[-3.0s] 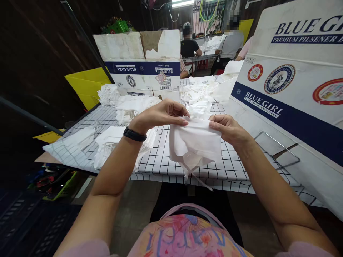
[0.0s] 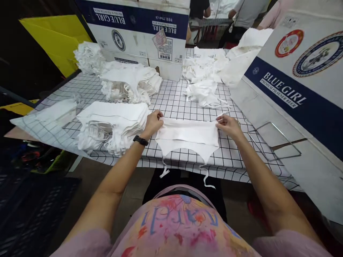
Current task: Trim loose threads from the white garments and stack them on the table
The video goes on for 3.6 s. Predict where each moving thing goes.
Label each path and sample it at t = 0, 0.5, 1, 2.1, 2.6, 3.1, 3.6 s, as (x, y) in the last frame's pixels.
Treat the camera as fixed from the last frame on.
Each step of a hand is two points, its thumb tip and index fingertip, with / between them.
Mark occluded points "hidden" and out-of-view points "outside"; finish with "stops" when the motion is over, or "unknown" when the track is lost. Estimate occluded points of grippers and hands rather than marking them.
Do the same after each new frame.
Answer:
left hand: (160, 123)/(162, 117) (192, 136)/(195, 132) (204, 146)/(208, 138) (212, 154)/(212, 138) (213, 154)/(211, 137) (213, 154)/(213, 137) (209, 145)/(208, 131)
right hand: (216, 125)/(216, 121) (219, 134)/(218, 129) (224, 147)/(221, 140) (210, 170)/(207, 176) (234, 211)/(231, 221) (257, 217)/(245, 205) (232, 171)/(230, 166)

